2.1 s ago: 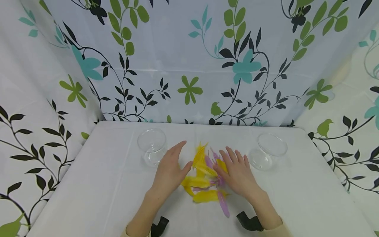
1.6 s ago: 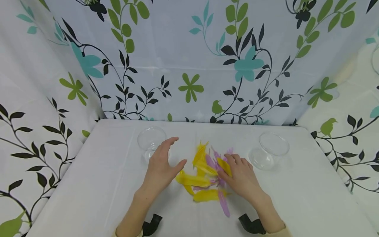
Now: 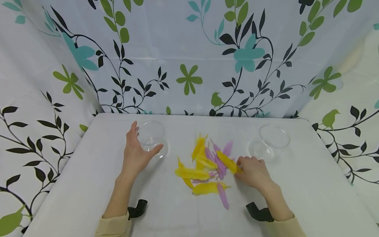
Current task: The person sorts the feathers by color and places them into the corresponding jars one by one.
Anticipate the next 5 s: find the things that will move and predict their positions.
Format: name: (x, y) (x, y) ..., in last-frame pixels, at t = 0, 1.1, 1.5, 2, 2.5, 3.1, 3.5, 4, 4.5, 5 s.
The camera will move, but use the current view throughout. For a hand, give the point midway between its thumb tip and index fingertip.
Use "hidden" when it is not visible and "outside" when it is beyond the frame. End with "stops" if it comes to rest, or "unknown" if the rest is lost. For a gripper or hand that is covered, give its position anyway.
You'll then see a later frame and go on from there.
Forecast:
yellow feather: (228, 162) (226, 162) (227, 154) (205, 146) (172, 139) (163, 141) (160, 145) stops
right hand: (233, 170) (231, 165) (231, 159) (208, 153) (175, 142) (163, 137) (174, 138) (217, 148) (231, 161) (231, 163)

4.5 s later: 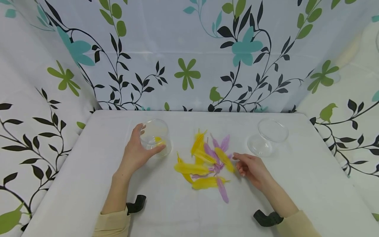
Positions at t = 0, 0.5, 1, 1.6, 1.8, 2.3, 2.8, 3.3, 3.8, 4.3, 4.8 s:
yellow feather: (225, 160) (225, 160) (225, 160) (223, 159) (223, 160) (223, 161) (222, 158) (218, 152) (217, 146) (197, 133) (185, 130)
right hand: (230, 156) (230, 158) (228, 160) (225, 166) (224, 167) (224, 166) (223, 163) (220, 156) (219, 149) (200, 138) (187, 135)

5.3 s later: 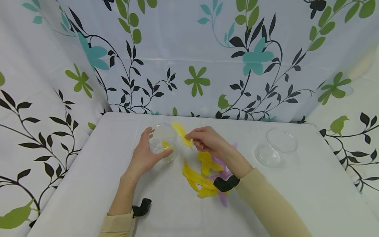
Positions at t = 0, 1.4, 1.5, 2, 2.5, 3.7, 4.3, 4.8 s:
yellow feather: (182, 134) (171, 139) (171, 139) (171, 139) (169, 135) stops
right hand: (183, 138) (172, 136) (172, 136) (175, 134) (184, 138) (221, 161) (222, 173) (220, 173)

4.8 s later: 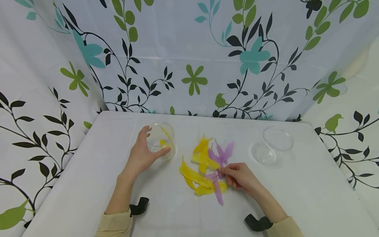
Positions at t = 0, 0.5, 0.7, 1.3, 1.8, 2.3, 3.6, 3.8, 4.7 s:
yellow feather: (206, 161) (206, 160) (207, 156) (205, 145) (194, 134) (177, 131) (161, 147) stops
right hand: (217, 172) (218, 171) (219, 168) (216, 156) (206, 145) (191, 140) (165, 144) (165, 144) (183, 148)

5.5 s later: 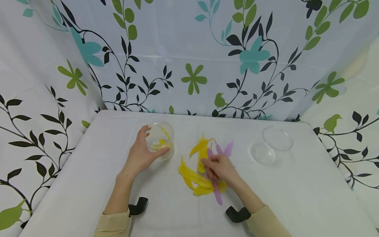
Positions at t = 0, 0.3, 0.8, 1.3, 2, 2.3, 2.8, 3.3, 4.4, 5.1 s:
yellow feather: (203, 157) (203, 157) (204, 158) (205, 157) (206, 151) (203, 148) (188, 136) (171, 132) (157, 133) (158, 133)
right hand: (200, 165) (203, 168) (201, 174) (201, 172) (204, 163) (201, 158) (186, 148) (171, 144) (158, 144) (163, 140)

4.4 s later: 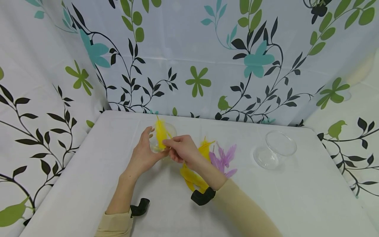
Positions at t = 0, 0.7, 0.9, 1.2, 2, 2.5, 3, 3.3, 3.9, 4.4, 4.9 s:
yellow feather: (161, 134) (162, 134) (161, 134) (158, 132) (149, 127) stops
yellow feather: (205, 151) (205, 151) (205, 151) (205, 151) (205, 151) (205, 151) (208, 152) (208, 151) (209, 150) (210, 149) (203, 135)
right hand: (162, 145) (166, 141) (163, 140) (160, 144) (186, 136) (205, 162) (204, 168) (205, 168) (206, 166) (209, 157) (209, 143)

